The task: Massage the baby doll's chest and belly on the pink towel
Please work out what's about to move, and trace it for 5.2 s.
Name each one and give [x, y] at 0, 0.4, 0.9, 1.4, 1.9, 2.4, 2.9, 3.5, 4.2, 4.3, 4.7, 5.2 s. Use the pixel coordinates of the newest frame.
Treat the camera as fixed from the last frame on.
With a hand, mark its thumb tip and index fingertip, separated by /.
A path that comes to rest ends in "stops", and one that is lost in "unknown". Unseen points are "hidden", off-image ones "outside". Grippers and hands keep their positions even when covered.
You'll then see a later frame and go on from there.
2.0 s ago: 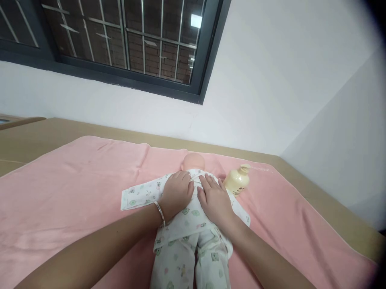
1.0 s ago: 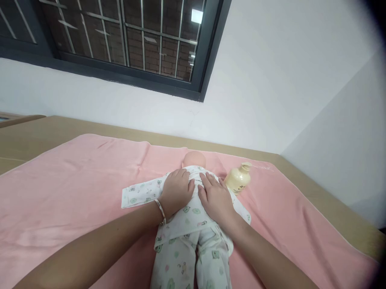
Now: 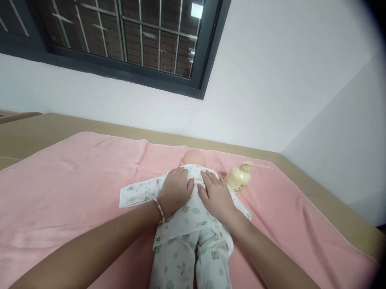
baby doll in white patterned pajamas: [192, 212] [193, 213] [194, 213] [194, 215] [195, 216] [195, 216] [195, 216] [195, 216] [194, 216] [195, 216] [195, 217] [207, 222]
left hand: [191, 178]/[190, 176] [193, 178]/[197, 171] [193, 179]/[196, 172] [192, 179]/[195, 173] [192, 179]/[193, 179] [191, 178]/[193, 172] [191, 178]/[193, 172] [191, 178]/[193, 172] [190, 178]/[192, 172] [191, 178]/[192, 172] [189, 177]/[190, 170] [190, 177]/[188, 172]

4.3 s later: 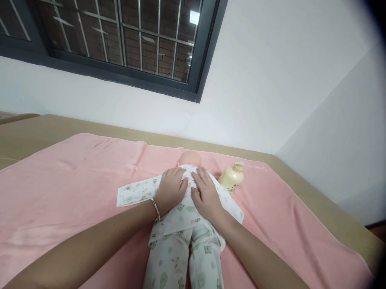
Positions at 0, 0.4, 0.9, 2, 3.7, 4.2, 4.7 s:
baby doll in white patterned pajamas: [188, 211] [188, 213] [198, 217] [182, 227] stops
left hand: [186, 178]/[187, 172] [185, 177]/[185, 170] [185, 176]/[184, 172] [214, 169]/[223, 177] unknown
right hand: [194, 187]/[192, 172] [193, 188]/[189, 175] [198, 187]/[198, 175] [233, 153]/[231, 166] unknown

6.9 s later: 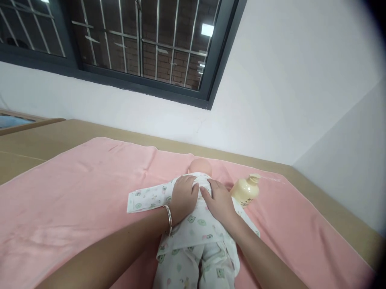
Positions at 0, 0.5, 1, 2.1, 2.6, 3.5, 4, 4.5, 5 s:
left hand: [194, 183]/[198, 181] [197, 186]/[199, 187] [200, 186]/[203, 181] [197, 185]/[198, 191] [197, 184]/[198, 180] [197, 185]/[197, 181] [202, 189]/[200, 190] [201, 185]/[204, 185] [200, 186]/[202, 180]

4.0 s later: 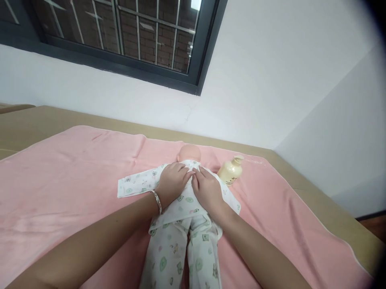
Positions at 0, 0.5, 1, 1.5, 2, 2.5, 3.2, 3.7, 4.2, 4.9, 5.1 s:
left hand: [190, 171]/[188, 173] [189, 168]/[192, 168] [188, 169]/[190, 164] [187, 170]/[187, 171] [186, 168]/[188, 164] [186, 168]/[188, 164] [187, 169]/[189, 164] [187, 171]/[189, 165] [187, 171]/[187, 172] [187, 171]/[188, 168] [186, 169]/[188, 163]

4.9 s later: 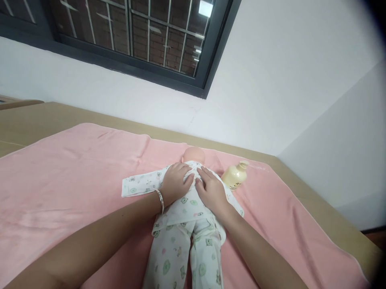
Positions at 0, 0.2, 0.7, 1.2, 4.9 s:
baby doll in white patterned pajamas: [191, 208] [191, 208] [191, 208] [190, 215] [192, 237]
left hand: [192, 174]/[193, 170] [191, 172]/[194, 166] [187, 171]/[192, 162] [189, 174]/[192, 163] unknown
right hand: [199, 178]/[196, 168] [199, 175]/[198, 165] [197, 178]/[198, 162] [194, 183]/[192, 170] [220, 275]/[216, 233]

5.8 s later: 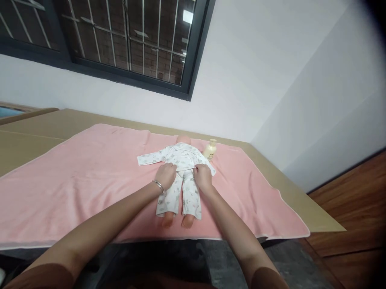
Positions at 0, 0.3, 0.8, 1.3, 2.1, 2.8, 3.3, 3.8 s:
left hand: [175, 171]/[175, 172] [170, 178]/[169, 181] [169, 182]/[170, 183] [181, 176]/[176, 180] [197, 133]/[203, 139] [184, 130]/[192, 134] unknown
right hand: [196, 168]/[193, 169] [195, 181]/[192, 182] [194, 186]/[191, 187] [188, 187]/[188, 188] [211, 143]/[208, 145] [165, 157]/[177, 129] unknown

